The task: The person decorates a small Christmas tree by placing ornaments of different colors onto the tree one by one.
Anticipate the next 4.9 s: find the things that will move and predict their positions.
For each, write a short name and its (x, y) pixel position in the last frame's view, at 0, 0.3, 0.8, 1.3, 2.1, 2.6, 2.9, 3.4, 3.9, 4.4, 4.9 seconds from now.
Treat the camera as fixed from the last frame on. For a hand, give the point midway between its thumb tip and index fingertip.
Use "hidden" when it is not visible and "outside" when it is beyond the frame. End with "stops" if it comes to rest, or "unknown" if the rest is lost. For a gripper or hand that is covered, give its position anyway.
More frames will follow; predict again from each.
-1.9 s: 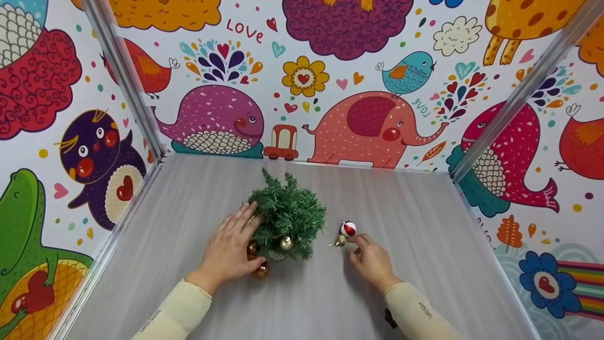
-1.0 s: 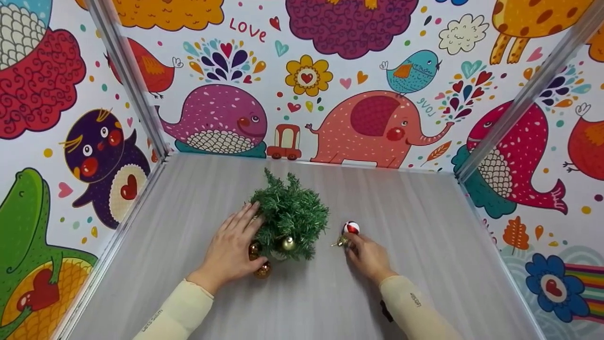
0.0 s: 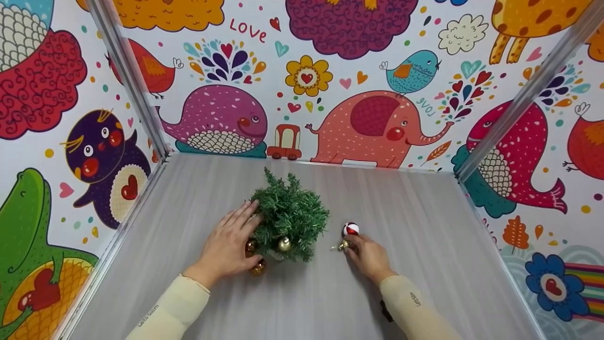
small gold ornament: (343, 246) (343, 246) (343, 246) (343, 246) (343, 246) (343, 246) (341, 248) (331, 253) (321, 256) (317, 256) (315, 256)
right hand: (345, 249) (345, 250) (345, 249) (345, 249) (345, 249) (344, 249) (342, 251) (332, 259) (322, 261) (318, 261) (315, 262)

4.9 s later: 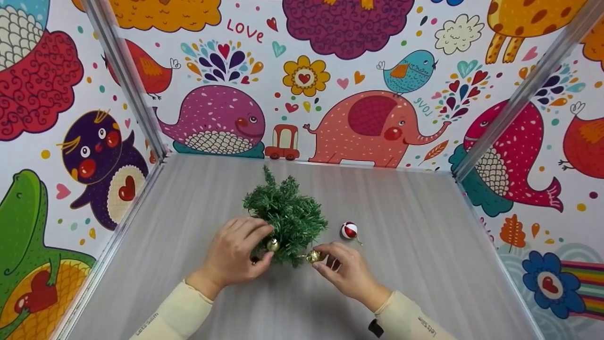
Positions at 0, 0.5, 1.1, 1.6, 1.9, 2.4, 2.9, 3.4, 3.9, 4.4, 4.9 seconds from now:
small gold ornament: (313, 256) (310, 259) (308, 260) (307, 259) (308, 259) (307, 259) (307, 259) (302, 263) (300, 269) (305, 270) (298, 262)
left hand: (271, 244) (296, 260) (300, 261) (300, 262) (301, 262) (296, 260) (296, 259) (297, 258) (298, 260) (303, 264) (293, 259)

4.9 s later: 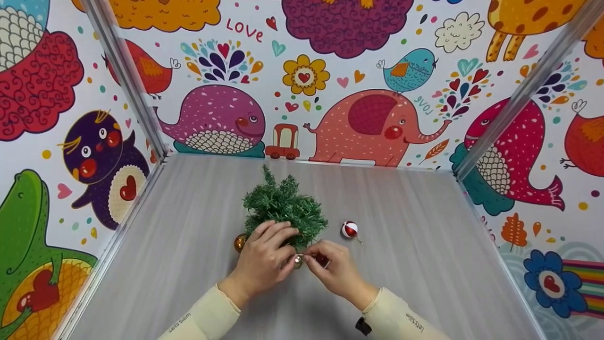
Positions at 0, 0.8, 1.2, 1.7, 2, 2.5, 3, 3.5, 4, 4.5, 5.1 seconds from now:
small gold ornament: (297, 261) (295, 254) (295, 252) (295, 251) (295, 253) (297, 252) (295, 246) (295, 255) (296, 256) stops
left hand: (293, 258) (287, 252) (287, 248) (287, 248) (286, 253) (286, 250) (288, 246) (286, 252) (287, 254) (286, 254) (290, 241)

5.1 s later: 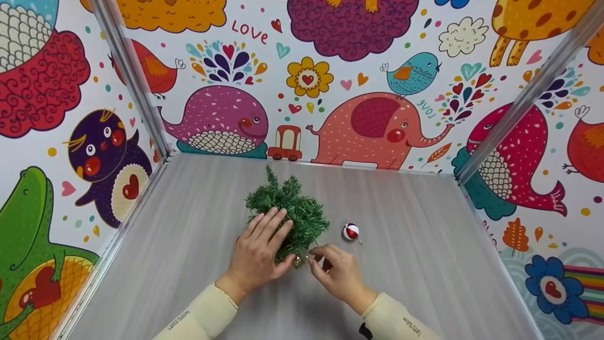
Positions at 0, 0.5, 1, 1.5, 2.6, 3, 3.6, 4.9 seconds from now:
left hand: (292, 242) (290, 242) (291, 240) (291, 240) (289, 241) (288, 240) (290, 241) (279, 243)
right hand: (310, 262) (323, 268) (338, 263) (349, 262) (355, 236) stops

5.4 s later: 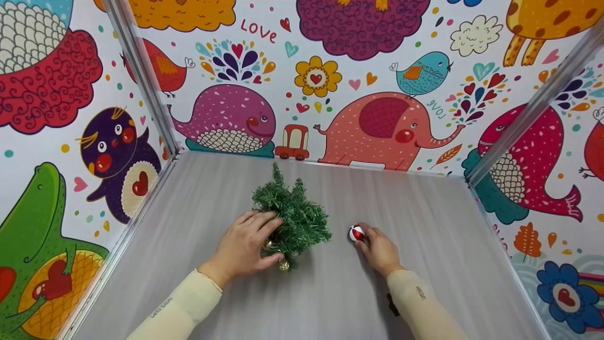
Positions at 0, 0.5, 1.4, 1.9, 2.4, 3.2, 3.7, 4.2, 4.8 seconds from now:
red and white ball ornament: (357, 233) (356, 233) (357, 234) (357, 234) (358, 235) (347, 239) (336, 246) (327, 246) (325, 245)
right hand: (357, 238) (357, 238) (357, 237) (357, 238) (358, 239) (347, 244) (337, 251) (328, 251) (327, 249)

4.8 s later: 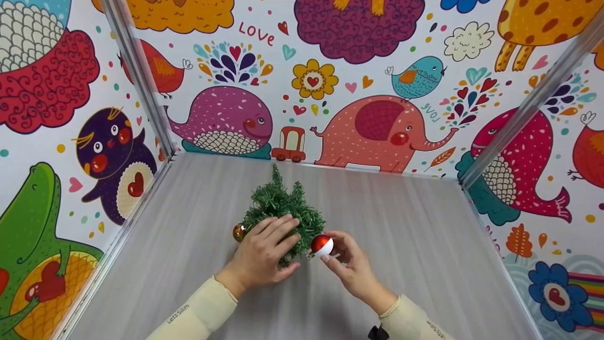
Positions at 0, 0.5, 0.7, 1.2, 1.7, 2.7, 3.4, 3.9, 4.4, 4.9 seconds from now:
red and white ball ornament: (322, 246) (317, 253) (317, 253) (315, 256) (315, 262) (288, 281) (297, 272) (301, 270) (300, 264) (304, 262)
left hand: (299, 255) (302, 262) (299, 261) (303, 272) (295, 261) (295, 261) (297, 261) (293, 258) (292, 252) (291, 249)
right hand: (324, 250) (320, 259) (319, 259) (318, 261) (317, 266) (305, 269) (299, 269) (306, 261) (306, 253) (307, 251)

